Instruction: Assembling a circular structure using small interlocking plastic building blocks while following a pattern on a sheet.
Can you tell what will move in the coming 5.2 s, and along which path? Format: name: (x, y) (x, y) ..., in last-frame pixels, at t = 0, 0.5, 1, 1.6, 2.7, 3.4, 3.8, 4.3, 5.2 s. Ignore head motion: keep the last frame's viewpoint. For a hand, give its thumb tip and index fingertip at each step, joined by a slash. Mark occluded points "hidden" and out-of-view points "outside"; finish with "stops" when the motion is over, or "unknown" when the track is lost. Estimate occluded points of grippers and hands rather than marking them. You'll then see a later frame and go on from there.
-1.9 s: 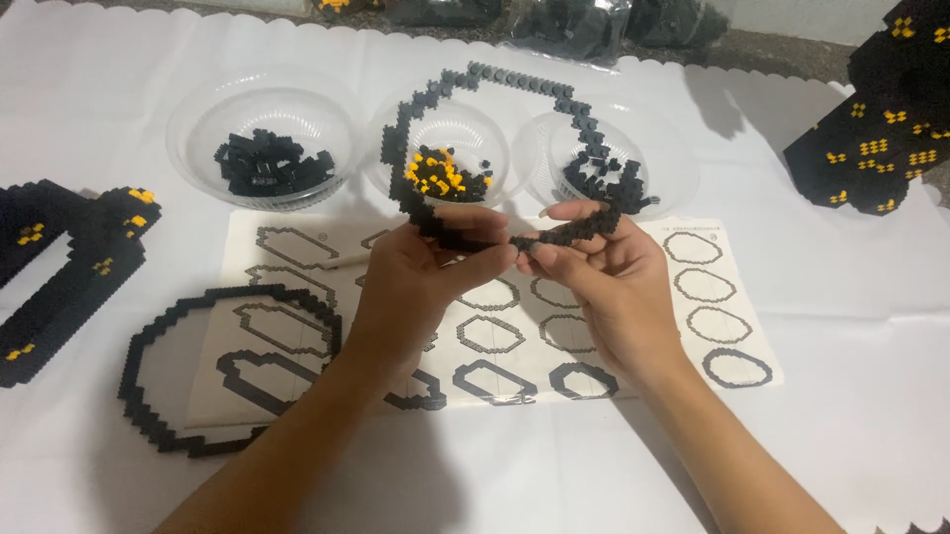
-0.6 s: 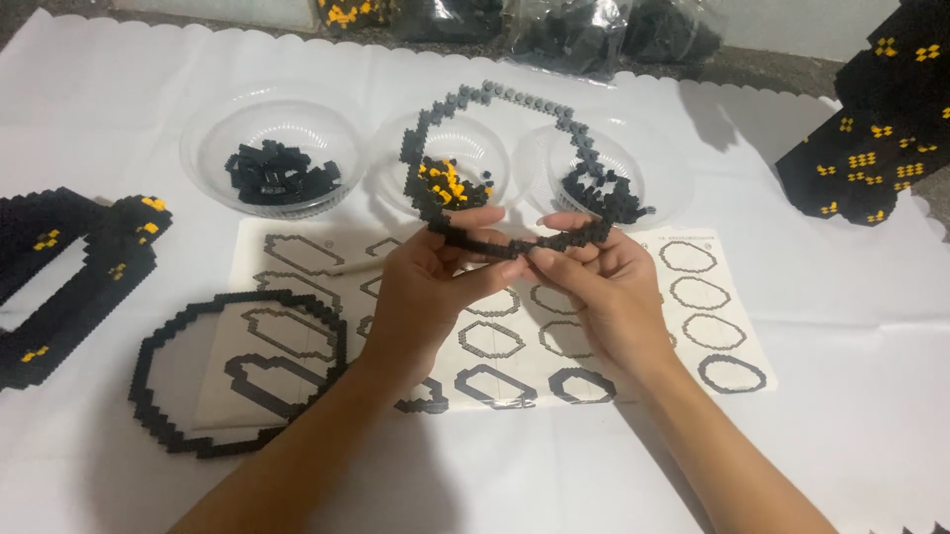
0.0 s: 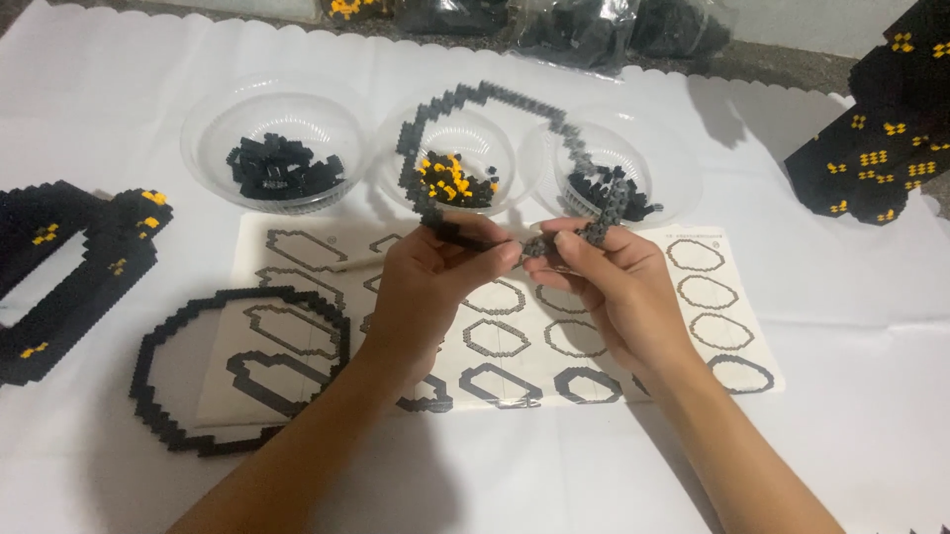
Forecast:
black block ring with a raised segment: (509, 172) (508, 170) (505, 175) (506, 175) (490, 161) (493, 166) stops
left hand: (515, 250)/(502, 235) (511, 254)/(492, 237) (523, 263)/(497, 231) (513, 256)/(498, 229) (496, 252)/(485, 233) (499, 259)/(488, 239) stops
right hand: (558, 239)/(542, 233) (550, 244)/(534, 235) (542, 259)/(534, 238) (543, 257)/(536, 235) (563, 240)/(551, 219) (557, 245)/(550, 223) (553, 249)/(546, 225) stops

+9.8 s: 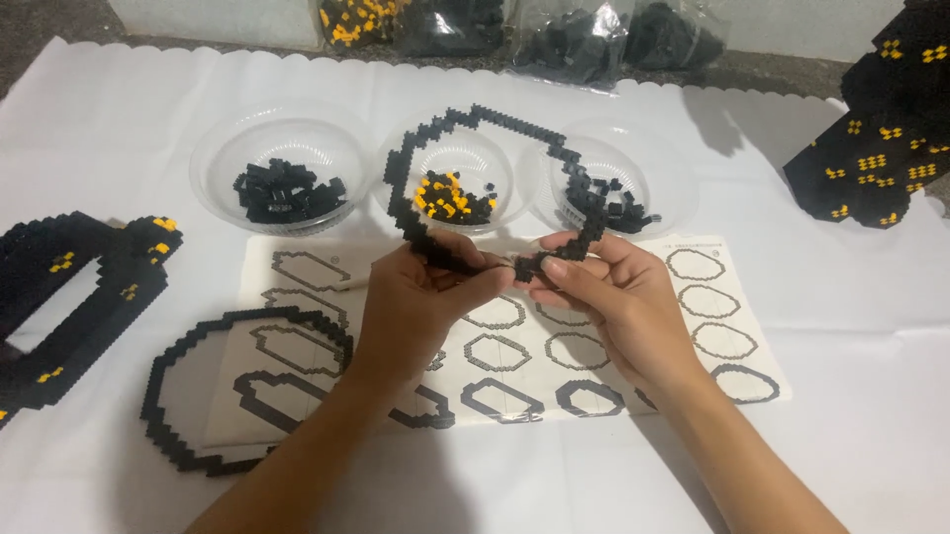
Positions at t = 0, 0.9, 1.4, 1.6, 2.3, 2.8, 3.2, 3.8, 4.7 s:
black block ring with a raised segment: (494, 191) (495, 192) (496, 192) (498, 194) (496, 195) (497, 197) (500, 198) (515, 298) (497, 320)
thin white stick tool: (356, 285) (356, 285) (356, 285) (356, 285) (356, 285) (356, 285) (356, 285) (413, 285) (517, 286)
left hand: (504, 280)/(478, 264) (503, 279)/(478, 262) (504, 281)/(482, 263) (507, 282)/(481, 267) (513, 286)/(488, 270) (511, 286)/(488, 274) (513, 287)/(489, 275) (413, 201)/(411, 219) (463, 286)/(476, 283)
right hand: (552, 269)/(544, 249) (556, 274)/(548, 257) (531, 300)/(536, 253) (529, 301)/(534, 253) (526, 300)/(536, 248) (526, 293)/(538, 247) (534, 293)/(540, 247) (585, 323)/(575, 310) (562, 350)/(567, 300)

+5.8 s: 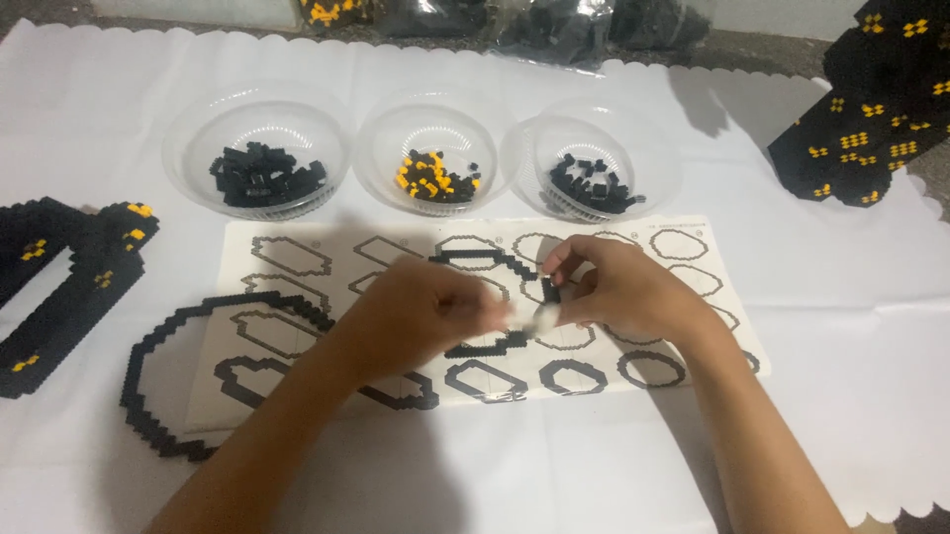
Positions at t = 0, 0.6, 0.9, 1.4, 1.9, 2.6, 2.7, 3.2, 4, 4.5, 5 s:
black block ring with a raised segment: (481, 303) (476, 309) (474, 305) (474, 284) (474, 257) (481, 178) (475, 181) (465, 180) (474, 183) (471, 181) (466, 182)
thin white stick tool: (539, 317) (388, 221) (325, 259) stops
left hand: (502, 310)/(483, 338) (368, 234)/(364, 235) (422, 251)/(418, 246) (413, 251)/(417, 224) (415, 219)/(409, 197) (464, 275)/(471, 235) (475, 277)/(478, 244) (487, 264)/(481, 247) (489, 269)/(482, 247) (492, 264)/(484, 253) (492, 254)/(486, 255)
right hand: (548, 324)/(548, 283) (554, 332)/(543, 283) (555, 334)/(536, 259) (550, 320)/(533, 246) (547, 292)/(541, 239) (548, 246)/(565, 214) (546, 246)/(559, 207) (536, 245)/(543, 212) (534, 249)/(520, 239) (523, 248)/(515, 267) (520, 251)/(512, 272)

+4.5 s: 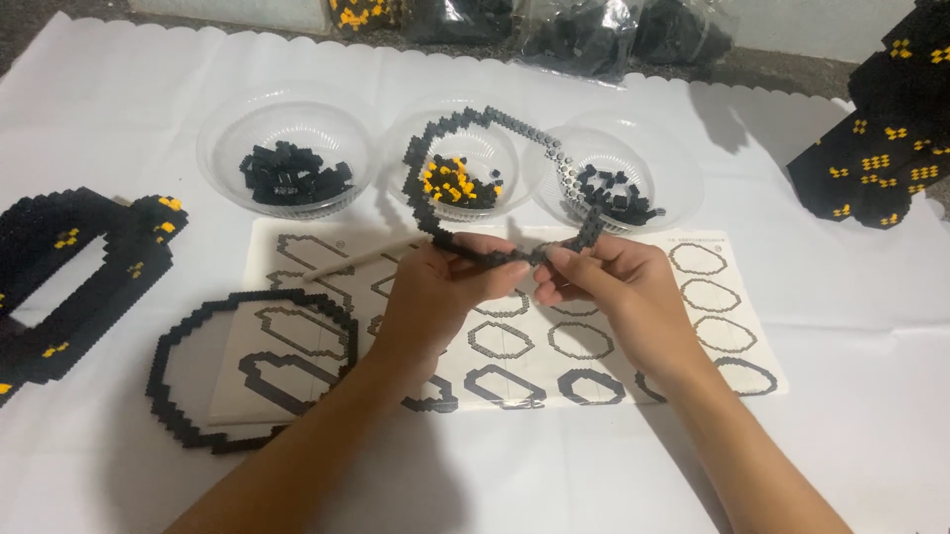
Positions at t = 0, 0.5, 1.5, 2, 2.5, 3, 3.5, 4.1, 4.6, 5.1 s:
left hand: (519, 269)/(510, 258) (521, 259)/(514, 260) (535, 263)/(523, 256) (532, 268)/(524, 256) (527, 268)/(519, 255) (529, 268)/(520, 255) (528, 271)/(520, 257) (532, 267)/(520, 258) (536, 266)/(520, 264) (539, 264)/(519, 259)

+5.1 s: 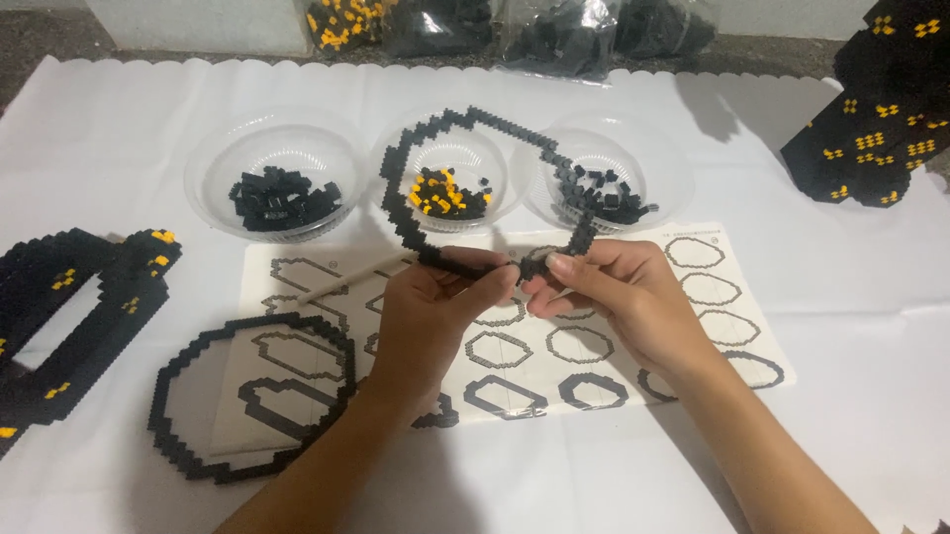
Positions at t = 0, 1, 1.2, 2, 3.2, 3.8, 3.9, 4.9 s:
left hand: (525, 274)/(507, 270) (519, 293)/(511, 274) (517, 288)/(510, 272) (517, 288)/(514, 275) (526, 288)/(518, 276) (525, 289)/(515, 276) (524, 288)/(515, 276) (514, 281)/(501, 273)
right hand: (550, 259)/(533, 282) (567, 283)/(546, 285) (568, 284)/(550, 286) (566, 286)/(550, 286) (568, 290)/(552, 287) (567, 291)/(549, 288) (565, 292)/(548, 289) (555, 274)/(535, 284)

